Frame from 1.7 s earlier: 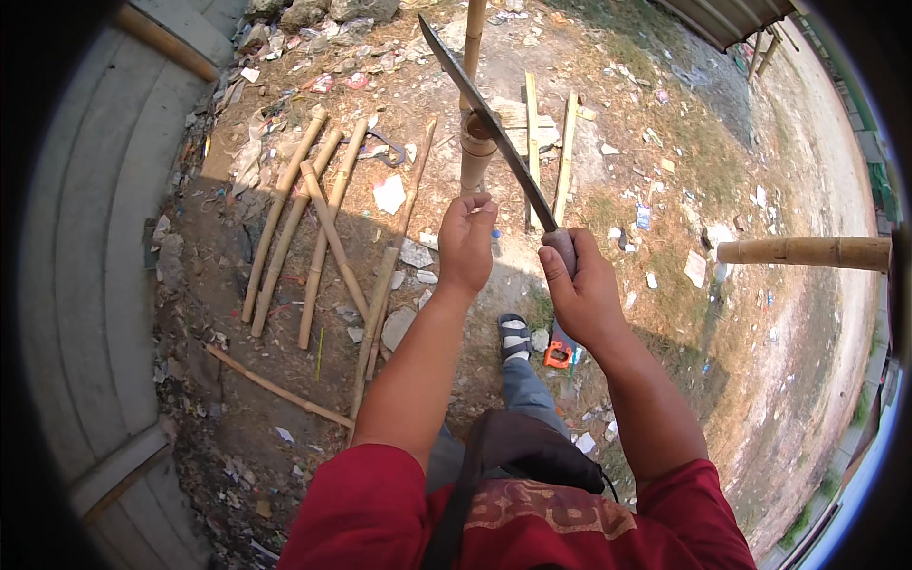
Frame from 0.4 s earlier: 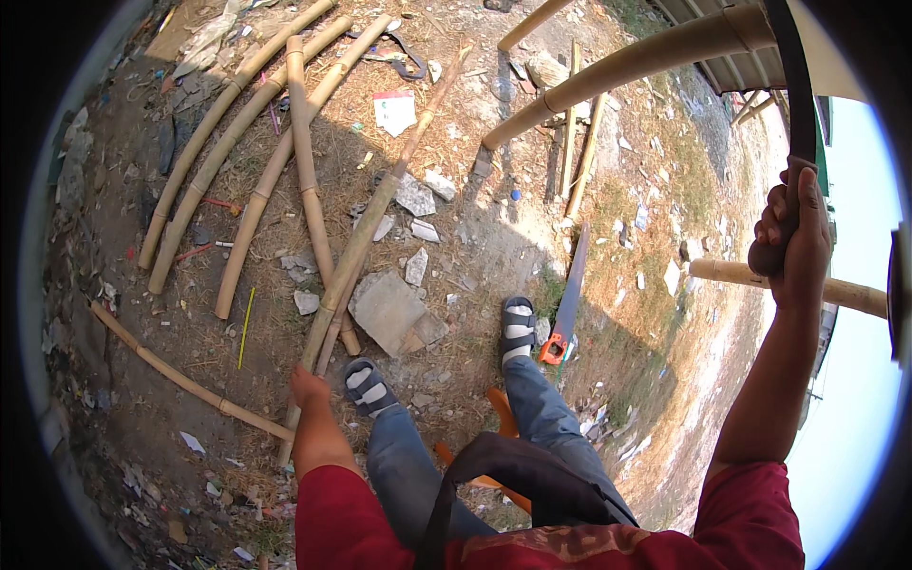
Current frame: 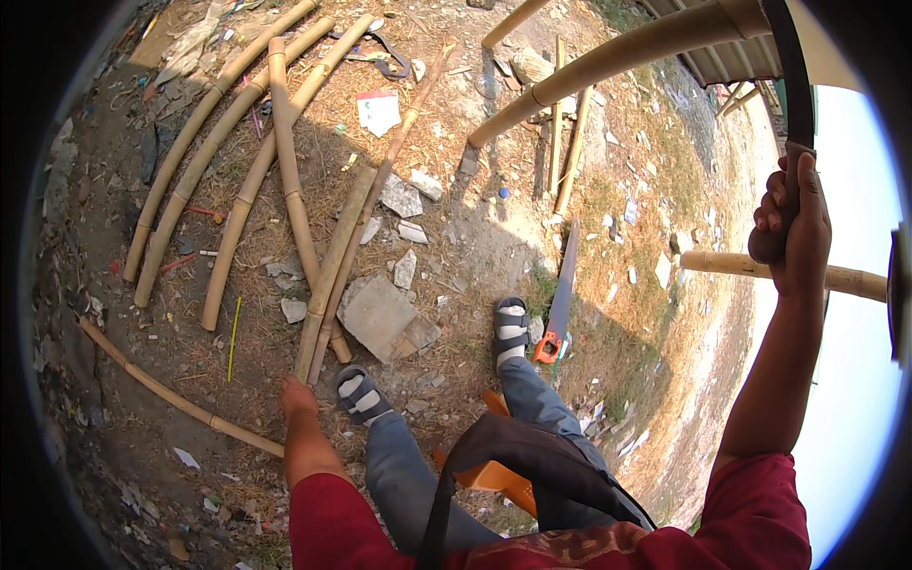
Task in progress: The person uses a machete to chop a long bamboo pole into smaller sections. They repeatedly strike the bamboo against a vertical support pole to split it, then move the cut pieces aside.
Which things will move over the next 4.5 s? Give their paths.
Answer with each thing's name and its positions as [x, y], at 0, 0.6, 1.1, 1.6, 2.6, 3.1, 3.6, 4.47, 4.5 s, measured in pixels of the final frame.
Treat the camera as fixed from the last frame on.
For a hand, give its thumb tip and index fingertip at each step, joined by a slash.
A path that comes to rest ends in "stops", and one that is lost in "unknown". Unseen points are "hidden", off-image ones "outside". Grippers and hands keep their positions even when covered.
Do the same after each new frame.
machete: [799, 114] [762, 79] [757, 82] [771, 94] [760, 87] [757, 88] [751, 94] [762, 105] [761, 107]
thick weathered bamboo stick: [326, 285] [210, 176] hidden hidden outside [694, 9] hidden [740, 0] outside
hollow open-ended bamboo pole: [587, 71] [702, 54] [744, 80] [757, 98] [744, 81] [737, 79] [730, 84] [741, 93] [742, 96]
left hand: [308, 388]/[292, 382] [256, 383]/[223, 353] unknown
right hand: [802, 158]/[780, 162] [764, 156]/[757, 161] [778, 171]/[748, 183] [780, 186]/[760, 199] [774, 174]/[754, 185] [768, 171]/[751, 182] [762, 174]/[744, 185] [772, 186]/[755, 198] [772, 188]/[755, 201]

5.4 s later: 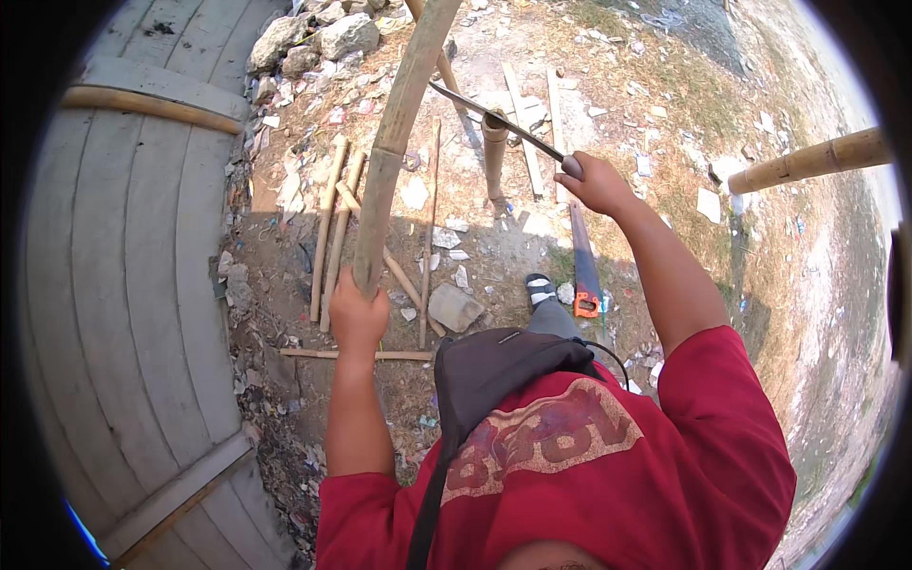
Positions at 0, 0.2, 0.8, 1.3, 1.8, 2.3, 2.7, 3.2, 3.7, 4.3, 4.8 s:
machete: [520, 133] [536, 135] [522, 144] [527, 154] [521, 156] [522, 151] [520, 155] [510, 147] [519, 148] [498, 127] [504, 124]
thick weathered bamboo stick: [380, 185] [392, 177] [401, 183] [424, 185] [417, 193] [409, 189] [394, 183] [414, 195] [443, 224] [434, 192] [444, 194]
hollow open-ended bamboo pole: [494, 161] [506, 160] [494, 170] [493, 169] [490, 174] [488, 175] [488, 173] [486, 175] [485, 183] [476, 168] [477, 172]
left hand: [378, 288]/[361, 269] [390, 281]/[370, 263] [382, 271]/[365, 250] [403, 284]/[385, 260] [393, 285]/[378, 264] [399, 277]/[380, 260] [385, 279]/[367, 263] [400, 291]/[384, 270] [417, 310]/[404, 288] [425, 280]/[409, 264] [415, 282]/[402, 259]
right hand: [559, 179]/[574, 172] [581, 187]/[588, 176] [573, 197]/[578, 189] [577, 201]/[580, 192] [573, 200]/[574, 191] [575, 193]/[578, 189] [574, 199]/[576, 192] [564, 186]/[569, 183] [564, 181]/[574, 184] [542, 156]/[553, 160] [546, 153]/[553, 153]

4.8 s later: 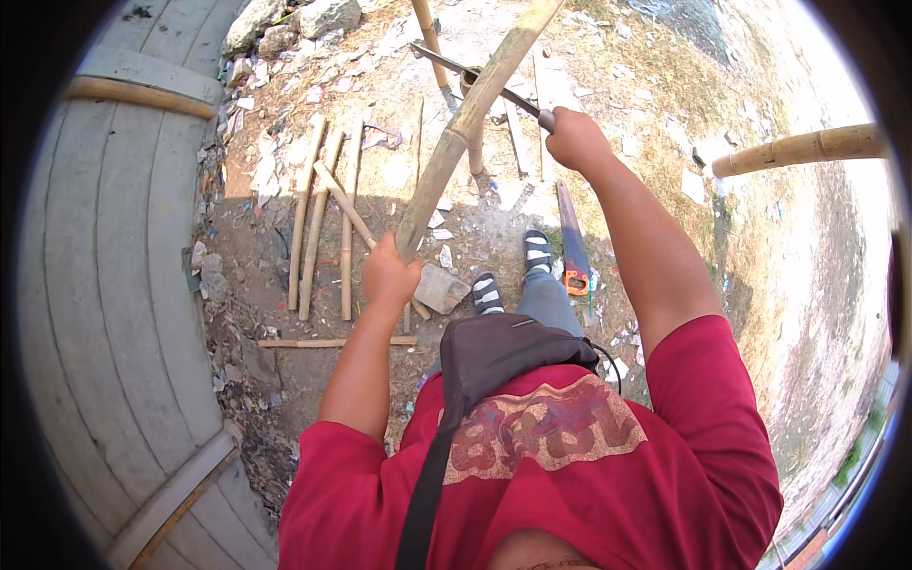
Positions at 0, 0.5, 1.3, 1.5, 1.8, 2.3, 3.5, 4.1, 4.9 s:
machete: [506, 94] [500, 93] [497, 90] [512, 71] [520, 70] [564, 56] [503, 84] [519, 125] [519, 120]
thick weathered bamboo stick: [440, 165] [432, 171] [381, 156] [328, 205] [312, 312] [338, 378] [340, 367] [329, 189] [346, 133]
hollow open-ended bamboo pole: [476, 142] [474, 131] [467, 124] [468, 117] [469, 113] [471, 93] [465, 111] [491, 150] [496, 148]
left hand: [409, 258]/[395, 234] [419, 260]/[401, 241] [387, 245]/[369, 232] [361, 291]/[342, 280] [361, 382]/[345, 376] [391, 425]/[376, 422] [387, 425]/[374, 426] [358, 293]/[335, 284] [374, 239]/[346, 220]
right hand: [549, 125]/[556, 126] [545, 127]/[552, 131] [533, 131]/[548, 130] [550, 114]/[570, 118] [553, 116]/[579, 127] [585, 112]/[605, 120] [537, 141]/[546, 133] [569, 188]/[575, 177] [567, 173]/[573, 166]

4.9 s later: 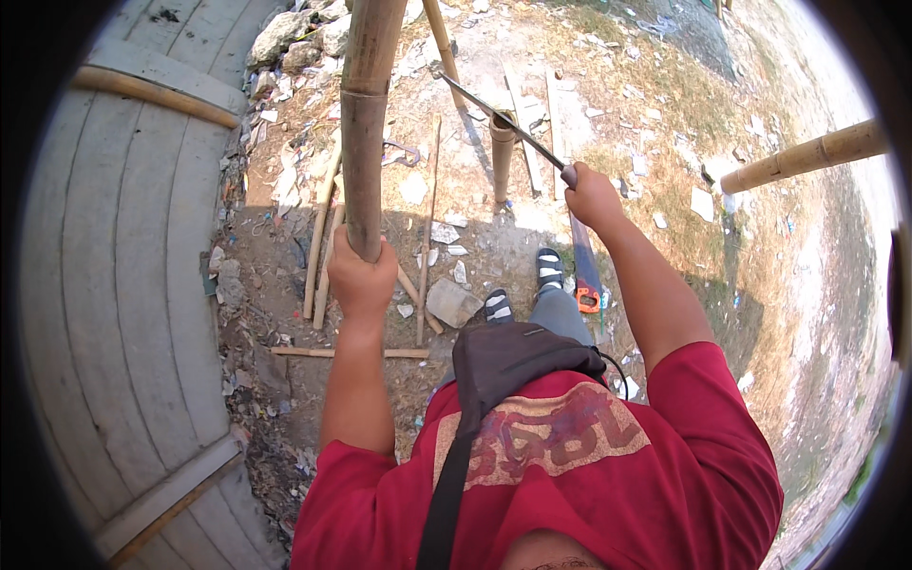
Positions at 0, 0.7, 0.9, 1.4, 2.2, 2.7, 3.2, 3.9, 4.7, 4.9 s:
machete: [523, 134] [516, 130] [512, 135] [516, 129] [518, 134] [520, 135] [527, 132] [503, 140] [495, 130] [493, 127]
thick weathered bamboo stick: [362, 142] [381, 151] [421, 182] [392, 154] [422, 182] [376, 146] [343, 114] [400, 150] [483, 148] [487, 144]
hollow open-ended bamboo pole: [502, 161] [493, 157] [488, 160] [493, 158] [491, 162] [496, 159] [497, 156] [486, 160] [484, 150] [484, 148]
left hand: [386, 241]/[361, 224] [396, 244]/[377, 230] [414, 268]/[400, 255] [406, 246]/[389, 236] [421, 262]/[406, 252] [402, 233]/[386, 222] [368, 208]/[348, 195] [420, 209]/[408, 203] [466, 142]/[480, 150] [501, 161]/[517, 170]
right hand: [569, 183]/[575, 177] [563, 173]/[570, 171] [562, 174]/[567, 171] [565, 172]/[573, 171] [567, 172]/[575, 169] [570, 177]/[578, 174] [576, 173]/[584, 169] [545, 184]/[560, 157] [484, 210]/[497, 175] [487, 206]/[500, 171]

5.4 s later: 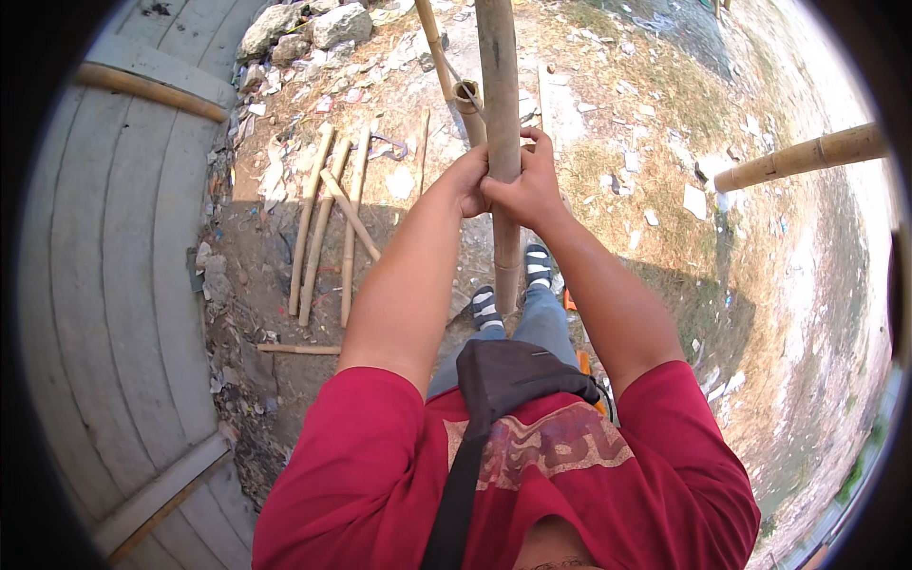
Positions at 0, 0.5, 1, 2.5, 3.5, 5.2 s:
machete: [480, 110] [455, 130] [447, 154] [456, 137] [486, 109] [483, 116]
thick weathered bamboo stick: [503, 128] [604, 116] [643, 187] [736, 221] [748, 203] [718, 210]
hollow open-ended bamboo pole: [475, 131] [472, 144] [474, 167] [482, 161] [494, 146] [495, 143]
left hand: [512, 144]/[527, 156] [472, 163]/[473, 171] [426, 203]/[408, 209] [414, 179]/[404, 176] [454, 142]/[442, 149] [449, 153]/[440, 155]
right hand: [486, 187]/[494, 159] [568, 146]/[576, 123] [661, 299]/[674, 282] [671, 326]/[683, 313] [664, 329]/[676, 319] [672, 321]/[684, 312]

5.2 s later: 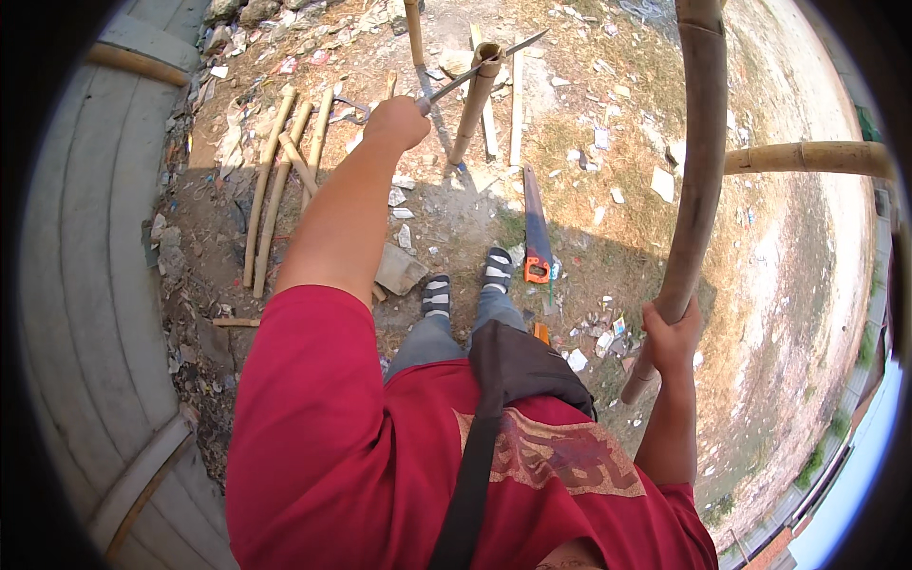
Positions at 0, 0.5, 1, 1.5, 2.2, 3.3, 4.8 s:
machete: [462, 80] [464, 80] [458, 84] [461, 99] [462, 99] [474, 94] [455, 109]
thick weathered bamboo stick: [701, 199] [670, 208] [606, 199] [579, 208] [592, 197] [593, 194] [660, 175]
hollow open-ended bamboo pole: [472, 108] [476, 104] [475, 106] [483, 109] [479, 106] [490, 96] [474, 98]
left hand: [422, 115]/[412, 117] [423, 108]/[411, 112] [415, 110]/[401, 115] [423, 122]/[407, 129] [423, 120]/[409, 127] [438, 120]/[425, 127] [421, 136]/[411, 138]
right hand: [646, 304]/[657, 296] [646, 307]/[653, 297] [613, 295]/[621, 284] [592, 300]/[600, 289] [607, 288]/[617, 277] [608, 272]/[614, 268] [636, 261]/[645, 255]

